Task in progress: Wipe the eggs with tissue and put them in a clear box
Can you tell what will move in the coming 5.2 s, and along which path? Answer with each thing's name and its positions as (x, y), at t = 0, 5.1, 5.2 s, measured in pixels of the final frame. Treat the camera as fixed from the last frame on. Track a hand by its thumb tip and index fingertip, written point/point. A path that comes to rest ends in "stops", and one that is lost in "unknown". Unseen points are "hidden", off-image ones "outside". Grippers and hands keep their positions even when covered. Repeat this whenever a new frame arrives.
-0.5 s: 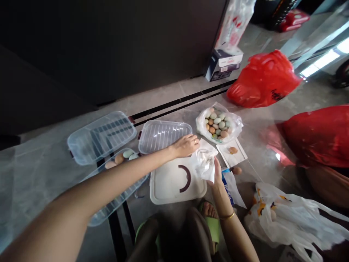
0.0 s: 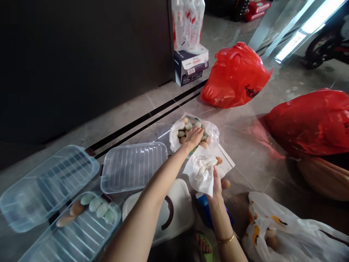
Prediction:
crumpled white tissue: (201, 171) (145, 248) (141, 249)
left hand: (201, 136)/(205, 135) (133, 248)/(126, 235) (134, 247)/(127, 232)
right hand: (212, 162)/(203, 160) (146, 215)/(146, 224) (145, 216)/(146, 225)

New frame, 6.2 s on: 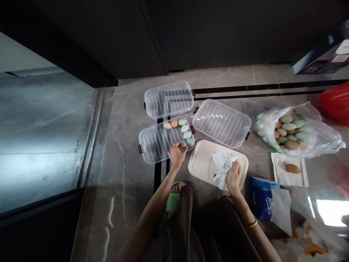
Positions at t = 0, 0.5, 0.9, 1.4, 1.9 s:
crumpled white tissue: (222, 167) (223, 167) (225, 167) (225, 168) (253, 160)
left hand: (186, 147)/(182, 146) (188, 147)/(182, 145) (185, 147)/(182, 147) (184, 147)/(182, 145) (232, 137)/(233, 139)
right hand: (234, 160)/(232, 169) (235, 160)/(232, 168) (236, 161)/(234, 169) (237, 162)/(233, 168) (266, 156)/(253, 153)

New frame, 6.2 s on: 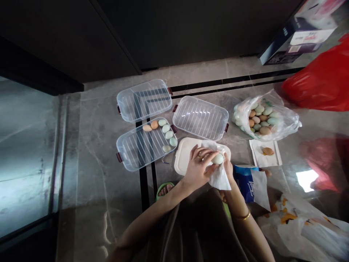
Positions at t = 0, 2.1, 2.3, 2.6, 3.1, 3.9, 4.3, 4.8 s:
crumpled white tissue: (219, 174) (206, 167) stops
pale blue-green egg: (218, 159) (160, 141) (160, 140) (162, 141) (163, 140) (164, 142) stops
left hand: (218, 164)/(220, 152) (163, 143)/(161, 136) (161, 141)/(160, 136) (164, 139)/(161, 138) (164, 142)/(161, 137) (167, 144)/(156, 144) (166, 145)/(162, 147) (165, 144)/(165, 139)
right hand: (211, 156)/(216, 155) (213, 155)/(208, 159) stops

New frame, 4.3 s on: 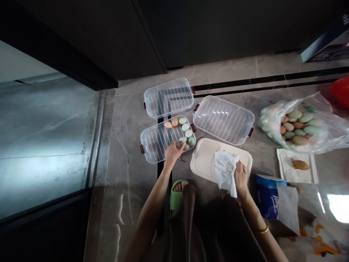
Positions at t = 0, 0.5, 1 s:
left hand: (185, 143)/(180, 144) (184, 142)/(185, 137) (217, 135)/(218, 135)

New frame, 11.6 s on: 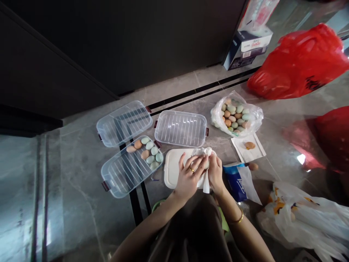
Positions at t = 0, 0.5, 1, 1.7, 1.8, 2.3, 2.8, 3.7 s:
crumpled white tissue: (206, 169) (205, 175) (205, 180) (198, 183) (200, 185) (186, 175) (190, 178) (192, 179)
pale blue-green egg: hidden (201, 165) (200, 166) (194, 168) (197, 170) (146, 161) (137, 151) hidden
left hand: (205, 169)/(212, 157) (200, 169)/(198, 155) (199, 172)/(202, 162) (200, 173)/(197, 163) (200, 177)/(199, 164) (147, 165)/(147, 155) (139, 152)/(139, 150) unknown

